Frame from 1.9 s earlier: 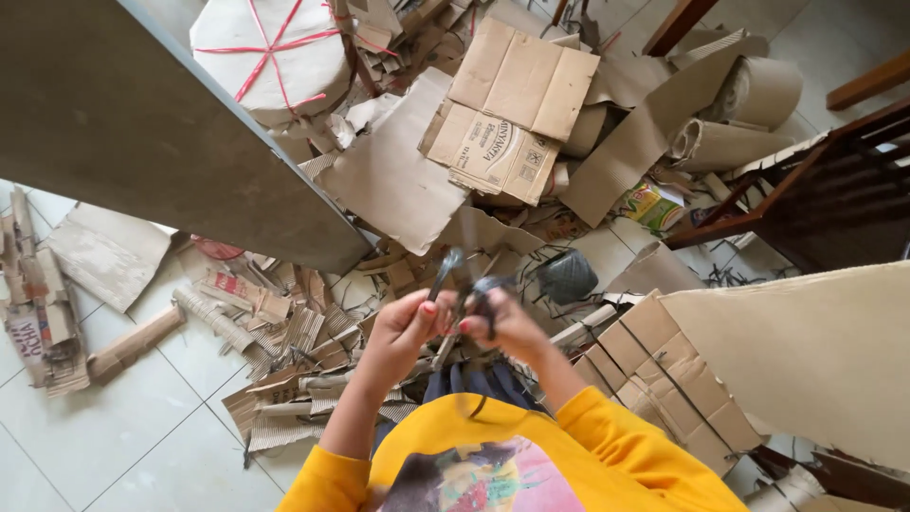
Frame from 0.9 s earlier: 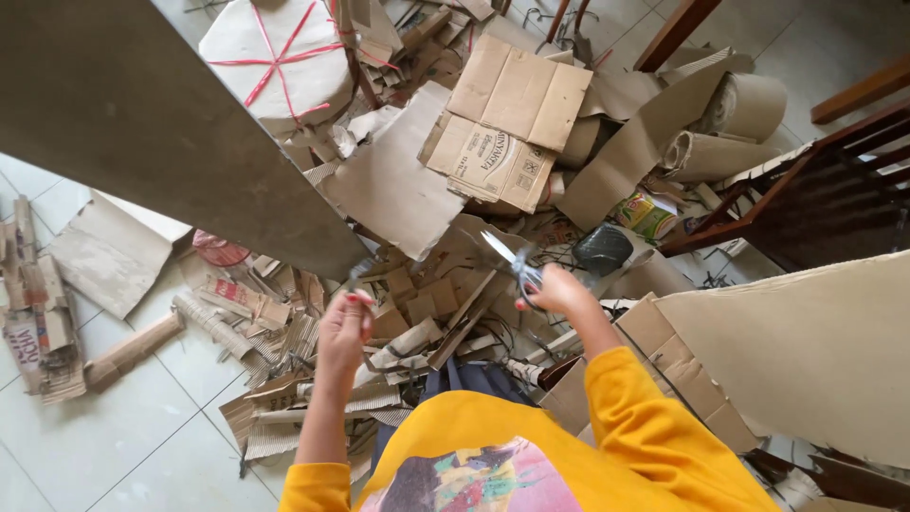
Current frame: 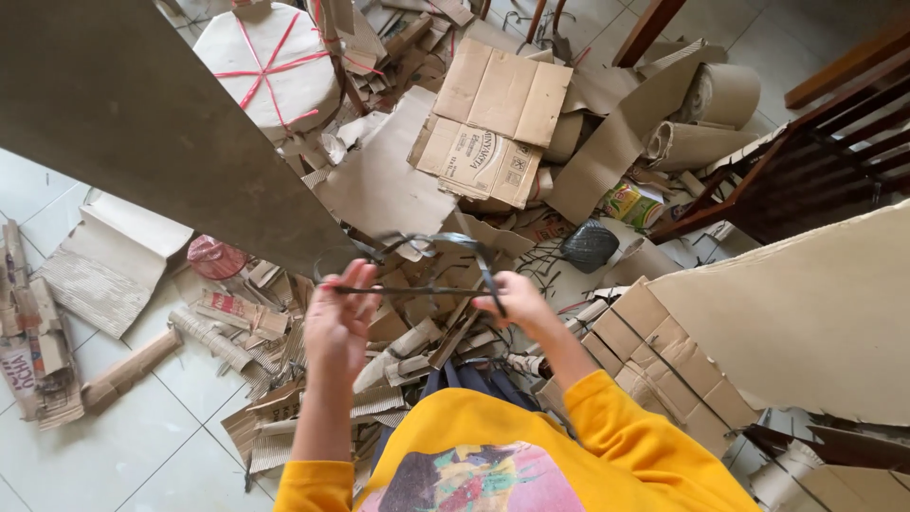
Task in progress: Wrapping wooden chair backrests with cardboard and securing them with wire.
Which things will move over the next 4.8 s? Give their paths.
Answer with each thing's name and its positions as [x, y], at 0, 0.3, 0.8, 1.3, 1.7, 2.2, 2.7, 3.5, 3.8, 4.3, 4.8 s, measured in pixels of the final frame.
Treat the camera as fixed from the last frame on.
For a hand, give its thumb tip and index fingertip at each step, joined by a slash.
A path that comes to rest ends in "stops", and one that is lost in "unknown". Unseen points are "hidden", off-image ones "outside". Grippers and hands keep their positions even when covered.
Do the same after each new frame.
scissors with black and orange handles: [483, 267] [582, 347] [571, 268] [650, 211] [635, 286] [606, 275] [588, 302] [571, 322] [589, 350] [637, 450] [683, 442]
length of black plastic twine: [412, 289] [345, 301] [454, 271] [522, 248] [516, 220] [551, 226] [575, 248] [548, 217] [525, 238] [652, 335] [721, 388]
left hand: [327, 289]/[342, 285] [297, 286]/[309, 281] [430, 261]/[444, 251] [471, 242]/[479, 236] [504, 218]/[502, 217] [552, 234]/[542, 229] [574, 239]/[600, 249] [561, 221]/[579, 231] [525, 243]/[533, 234] [650, 345]/[653, 342] [722, 406]/[715, 407]
right hand: [473, 303]/[487, 293] [572, 364]/[589, 338] [547, 307]/[567, 291] [617, 256]/[630, 247] [624, 311]/[629, 314] [622, 311]/[577, 318] [594, 338]/[555, 337] [552, 347]/[534, 356] [576, 358]/[562, 366] [635, 435]/[620, 453] [681, 440]/[672, 448]

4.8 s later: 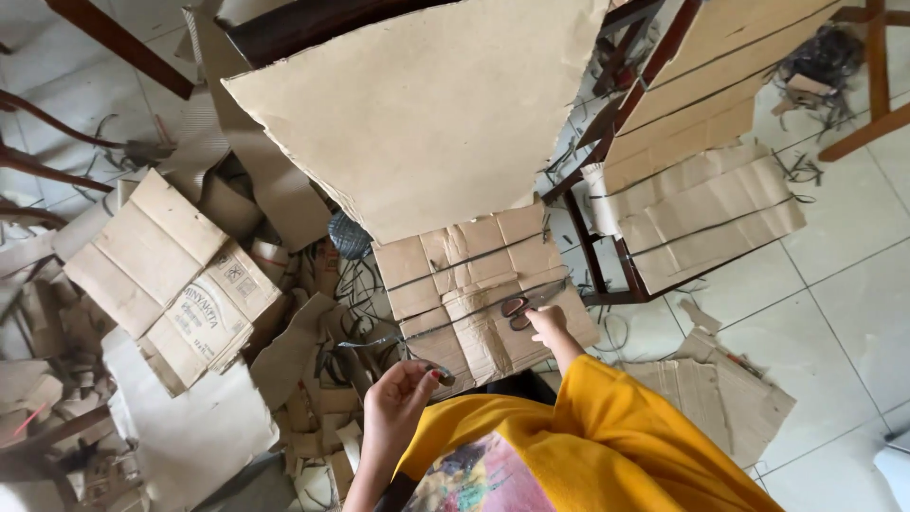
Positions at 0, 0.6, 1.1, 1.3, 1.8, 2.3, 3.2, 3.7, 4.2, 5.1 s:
scissors with black and orange handles: [529, 302] [485, 372] stops
length of black plastic twine: [419, 363] [410, 354] [401, 358] [403, 362] [410, 369] [403, 360] [417, 364] [417, 371] [414, 373] [403, 377]
left hand: [434, 376]/[435, 378] [405, 352]/[403, 341] [396, 369]/[399, 346] [390, 366]/[401, 354] [401, 366]/[407, 362] [400, 361]/[401, 358] [407, 379]/[405, 370] [414, 380]/[415, 368] [410, 382]/[396, 377] [408, 368]/[412, 359]
right hand: [523, 308]/[532, 312] [413, 367]/[414, 358] [401, 377]/[405, 368] [403, 379]/[405, 371] [418, 368]/[412, 366] [400, 384]/[399, 354] [429, 363]/[432, 357] [421, 373]/[423, 367] [418, 375]/[425, 371] [415, 388]/[407, 366]

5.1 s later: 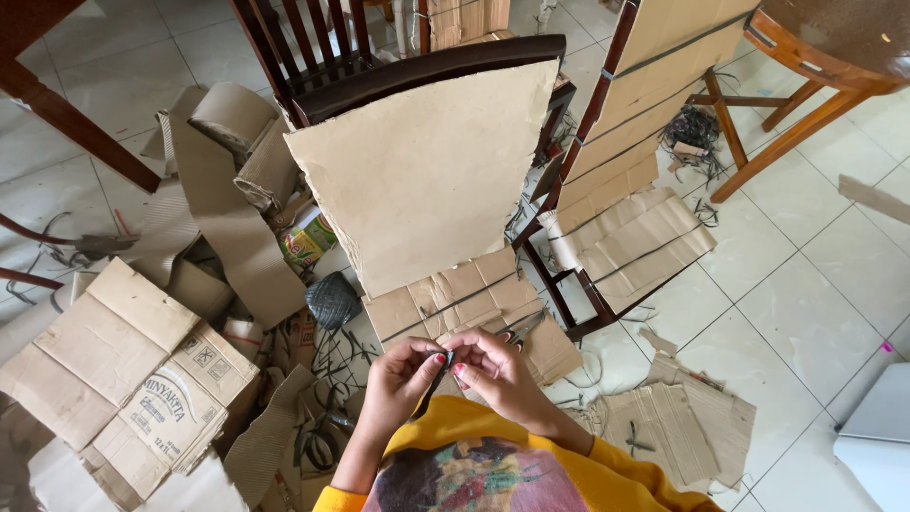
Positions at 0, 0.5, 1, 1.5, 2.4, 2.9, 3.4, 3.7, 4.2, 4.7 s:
length of black plastic twine: [441, 367] [441, 371] [445, 370] [442, 365] [441, 370] [451, 363] [430, 381] [409, 387] [421, 391] [443, 371]
left hand: [442, 361]/[444, 354] [444, 362]/[444, 359] [439, 361]/[440, 358] [440, 364]/[442, 352] [416, 354]/[415, 359] [457, 374]/[455, 352] [366, 344]/[376, 351] [355, 342]/[362, 343] [414, 351]/[416, 352] [411, 359]/[406, 322]
right hand: [456, 370]/[446, 352] [447, 373]/[452, 363] [457, 363]/[464, 363] [449, 370]/[448, 363] [477, 347]/[477, 341] [464, 358]/[463, 338] [493, 346]/[486, 337] [476, 396]/[477, 409] [430, 367]/[433, 360] [432, 347]/[429, 356]

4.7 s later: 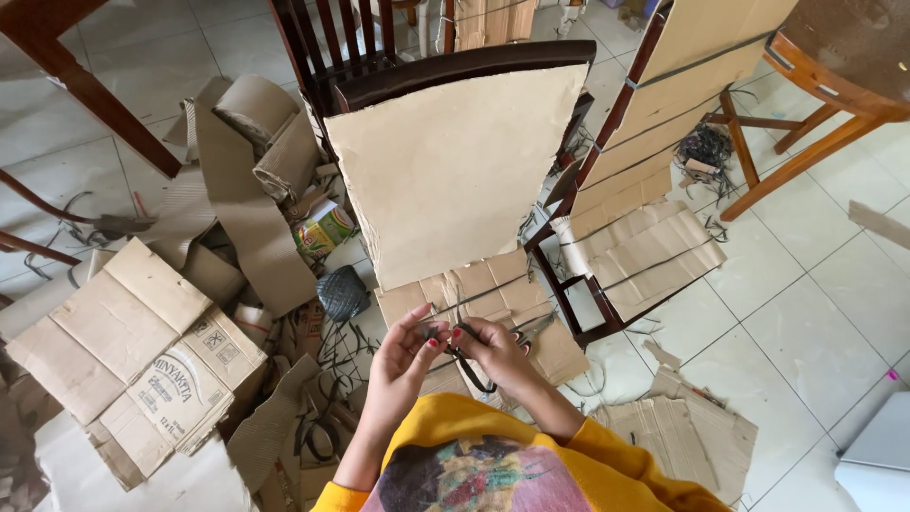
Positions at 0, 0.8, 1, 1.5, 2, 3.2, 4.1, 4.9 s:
length of black plastic twine: [462, 358] [461, 364] [455, 364] [453, 361] [413, 398] outside outside outside
left hand: [433, 343]/[429, 308] [444, 348]/[449, 333] [431, 341]/[439, 342] [389, 389]/[396, 384] [283, 379]/[284, 385] outside [352, 479]/[365, 473] outside
right hand: [451, 335]/[448, 343] [456, 341]/[453, 336] [453, 346]/[452, 343] [501, 317]/[498, 316] [538, 357]/[540, 372] outside/[683, 497] [808, 508]/outside unknown

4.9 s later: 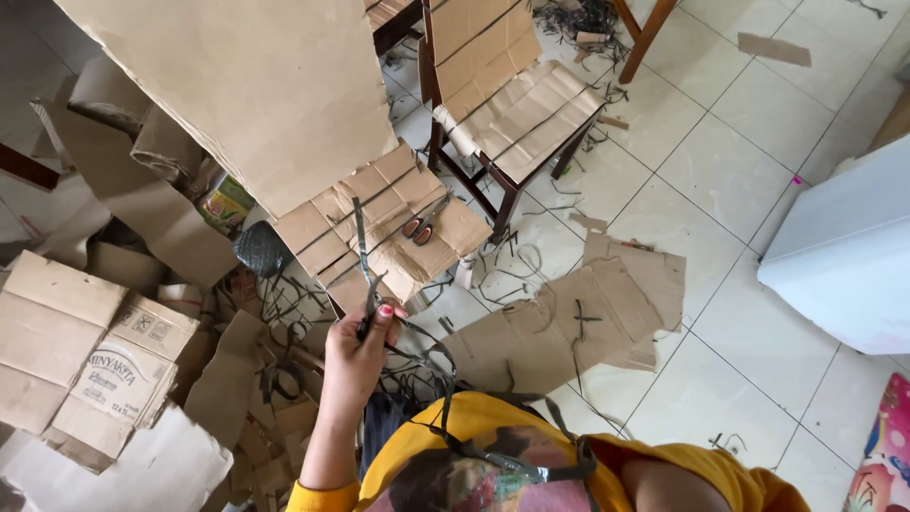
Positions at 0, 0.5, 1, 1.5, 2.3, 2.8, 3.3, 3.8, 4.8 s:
length of black plastic twine: [441, 377] [438, 374] [434, 342] [395, 314] [407, 306] [430, 298] [441, 278] [433, 286] [433, 285]
left hand: [385, 304]/[404, 320] [389, 301]/[407, 314] [404, 328]/[416, 318] [316, 315]/[332, 321] [377, 305]/[403, 313] [405, 357]/[414, 358] [317, 326]/[334, 341] [424, 321]/[439, 317] [380, 304]/[396, 309]

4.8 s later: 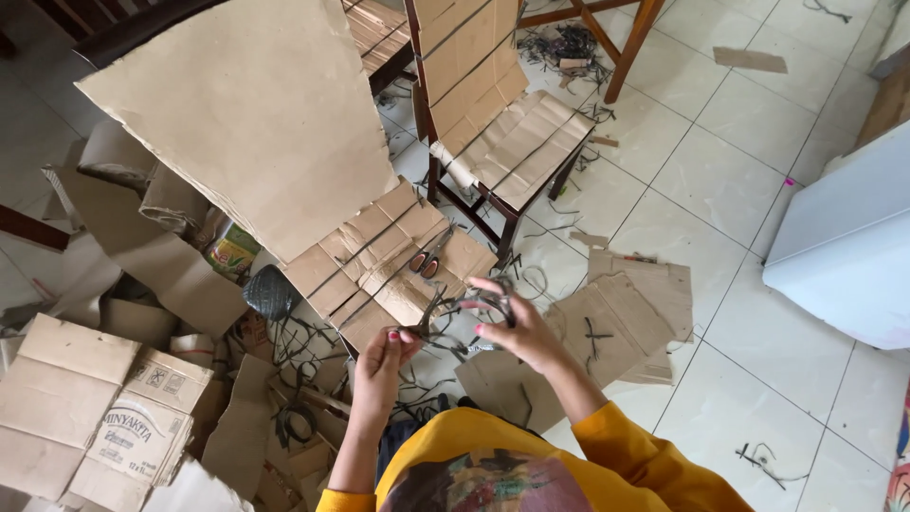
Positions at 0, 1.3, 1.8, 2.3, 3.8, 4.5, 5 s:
length of black plastic twine: [448, 316] [460, 337] [435, 316] [441, 320] [360, 320] [408, 328] [409, 326]
left hand: [398, 338]/[413, 342] [360, 371]/[374, 368] [396, 328]/[383, 290] [410, 320]/[422, 332] [277, 344]/[276, 336] [385, 327]/[384, 373] [311, 317]/[334, 311]
right hand: [477, 333]/[471, 283] [534, 270]/[534, 272] [476, 299]/[480, 302] [455, 329]/[460, 317] [527, 332]/[531, 330] [403, 358]/[403, 335] [467, 297]/[460, 312]

